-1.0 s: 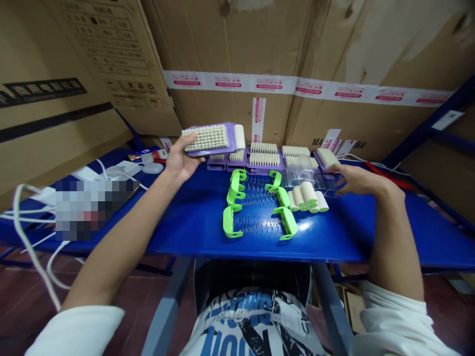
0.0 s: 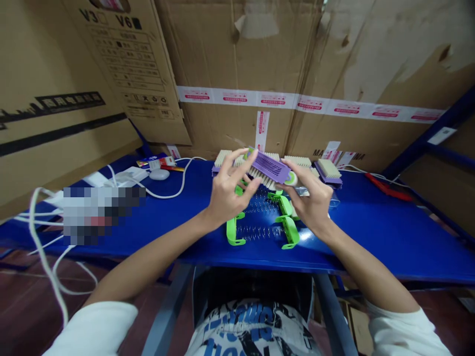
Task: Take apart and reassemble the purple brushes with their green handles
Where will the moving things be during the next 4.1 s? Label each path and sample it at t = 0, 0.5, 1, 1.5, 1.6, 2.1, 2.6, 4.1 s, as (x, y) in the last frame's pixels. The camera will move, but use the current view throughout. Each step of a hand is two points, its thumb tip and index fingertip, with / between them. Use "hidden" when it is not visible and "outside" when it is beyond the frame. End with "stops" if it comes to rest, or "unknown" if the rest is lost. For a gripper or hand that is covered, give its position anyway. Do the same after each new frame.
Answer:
purple brush with white bristles: (267, 168) (258, 168) (260, 161) (251, 157) (243, 155) (237, 158) (241, 155) (249, 160)
white roller with green ends: (269, 175) (272, 188) (261, 193) (325, 168) (349, 164) (339, 213) (327, 210) (327, 210)
green handle with springs: (291, 179) hidden hidden hidden hidden (249, 144) hidden (283, 166)
left hand: (260, 180)/(257, 151) (264, 196)/(264, 163) (253, 197)/(264, 160) (255, 183)/(252, 158) (254, 182)/(245, 156) (248, 174)/(234, 154) (218, 147)/(231, 153) (222, 154)/(234, 163)
right hand: (280, 182)/(279, 159) (275, 190)/(259, 177) (265, 196)/(256, 197) (325, 162)/(333, 148) (347, 159)/(352, 148) (335, 223)/(331, 205) (322, 195)/(325, 172) (264, 190)/(259, 142)

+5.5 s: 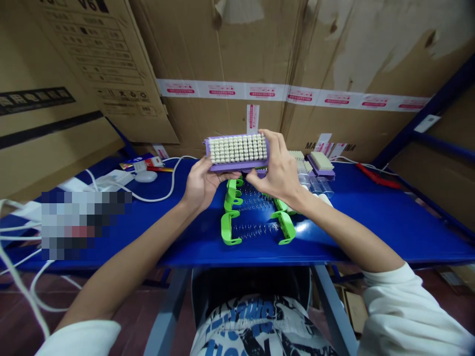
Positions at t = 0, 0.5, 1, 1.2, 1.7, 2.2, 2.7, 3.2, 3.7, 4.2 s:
purple brush with white bristles: (237, 152) (239, 155) (243, 166) (245, 172) (239, 168) (238, 162) (200, 137) (208, 143) (220, 147) (240, 166)
green handle with springs: hidden (278, 153) (283, 171) (282, 177) (272, 184) (268, 185) (288, 139) (292, 203) (282, 204) hidden
left hand: (215, 152)/(227, 156) (214, 152)/(224, 158) (218, 158)/(227, 169) (220, 160)/(229, 170) (216, 157)/(224, 169) (214, 154)/(224, 162) (183, 143)/(188, 144) (189, 146)/(195, 146) (199, 148)/(208, 151) (217, 151)/(229, 165)
right hand: (249, 170)/(255, 131) (262, 176)/(257, 141) (266, 205)/(261, 154) (266, 210)/(264, 162) (260, 194)/(262, 158) (257, 182)/(267, 159) (286, 122)/(284, 140) (284, 221)/(273, 202) (272, 217)/(264, 185) (255, 194)/(240, 148)

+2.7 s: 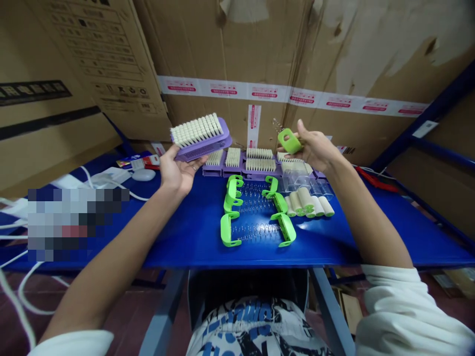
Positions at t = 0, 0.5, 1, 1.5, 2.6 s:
purple brush with white bristles: (200, 136) (208, 142) (221, 147) (241, 167) (388, 169)
green handle with springs: (289, 140) (291, 205) (281, 205) hidden (274, 203)
left hand: (182, 142)/(188, 143) (189, 145)/(195, 145) (199, 148)/(209, 150) (218, 151)/(229, 165) (198, 161)/(195, 153)
right hand: (288, 124)/(285, 141) (285, 223)/(274, 204) (273, 219)/(264, 186) (256, 195)/(242, 148) (400, 172)/(394, 165)

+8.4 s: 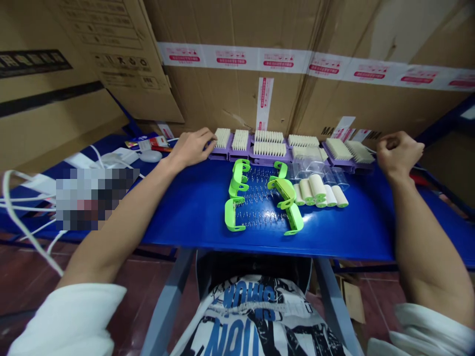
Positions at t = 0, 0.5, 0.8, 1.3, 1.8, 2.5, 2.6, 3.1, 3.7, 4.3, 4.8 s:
green handle with springs: (284, 191) (284, 191) (284, 191) (305, 166) (321, 146) (319, 157) (315, 160) (314, 161) (312, 163) (318, 133) (257, 140)
purple brush with white bristles: (220, 142) (220, 142) (221, 143) (218, 142) (230, 127) (269, 156) (273, 161) (281, 159) (280, 160) (287, 150) (241, 150)
left hand: (214, 143)/(216, 142) (222, 142)/(221, 136) (225, 156)/(224, 141) (219, 154)/(209, 136) (222, 155)/(212, 101) (251, 187)/(249, 140) (252, 189)/(251, 142) (268, 190)/(259, 144) (265, 185)/(264, 144) (251, 191)/(270, 138) (260, 178)/(232, 136)
right hand: (384, 146)/(382, 138) (348, 138)/(345, 137) (289, 210)/(272, 176) (301, 188)/(291, 147) (306, 164)/(316, 121) (299, 188)/(304, 121) (298, 192)/(300, 122) (278, 195)/(315, 112) (282, 193)/(295, 114) (294, 162)/(304, 130) (305, 173)/(320, 171)

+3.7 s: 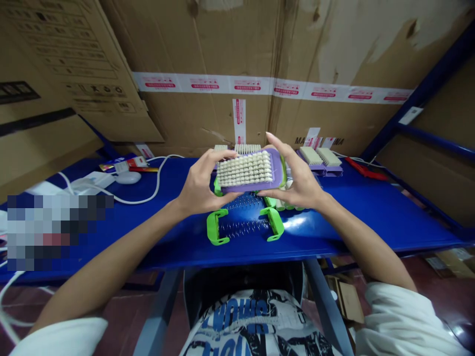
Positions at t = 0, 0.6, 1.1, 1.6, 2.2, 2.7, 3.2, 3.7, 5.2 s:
green handle with springs: (283, 171) (284, 145) (235, 154) (196, 161) hidden hidden hidden hidden hidden
purple brush with white bristles: (249, 171) (252, 163) (216, 165) (183, 139) (213, 178) (215, 180) (210, 175) (194, 178) (209, 161)
white roller with green ends: hidden hidden hidden (293, 156) (239, 176) (229, 171) (232, 166) (228, 172) (230, 156)
clear plastic cover: (282, 170) (282, 170) (282, 170) (282, 170) hidden hidden hidden hidden (240, 154)
left hand: (243, 195)/(236, 158) (225, 202)/(238, 153) (238, 188)/(206, 153) (163, 115)/(184, 127) (237, 188)/(217, 154) (238, 190)/(223, 159) (237, 193)/(220, 154) (225, 208)/(219, 162) (231, 180)/(221, 143)
right hand: (256, 200)/(259, 131) (263, 172)/(271, 143) (279, 180)/(293, 177) (290, 159)/(288, 144) (246, 207)/(228, 156) (239, 202)/(220, 155) (230, 197)/(216, 173) (222, 212)/(200, 196) (240, 180)/(227, 132)

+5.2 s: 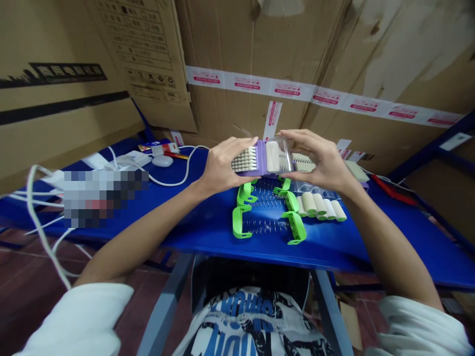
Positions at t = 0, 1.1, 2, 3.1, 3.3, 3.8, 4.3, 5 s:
purple brush with white bristles: (250, 158) (230, 155) stops
white roller with green ends: (272, 156) (222, 168) stops
clear plastic cover: (283, 156) (221, 171) stops
purple brush with white bristles: (249, 151) (249, 151) hidden (315, 167) (324, 167) (322, 165) (303, 182) (309, 183)
green handle with springs: (247, 180) (247, 180) (247, 180) (241, 167) (234, 153) (235, 155) (257, 180) (255, 180)
left hand: (263, 179)/(260, 143) (213, 151)/(213, 138) (224, 139)/(214, 127) (247, 186)/(253, 145) (243, 172)/(241, 135) (244, 172)/(242, 139) (267, 201)/(276, 162) (274, 202)/(274, 153)
right hand: (277, 180)/(273, 133) (273, 160)/(267, 154) unknown

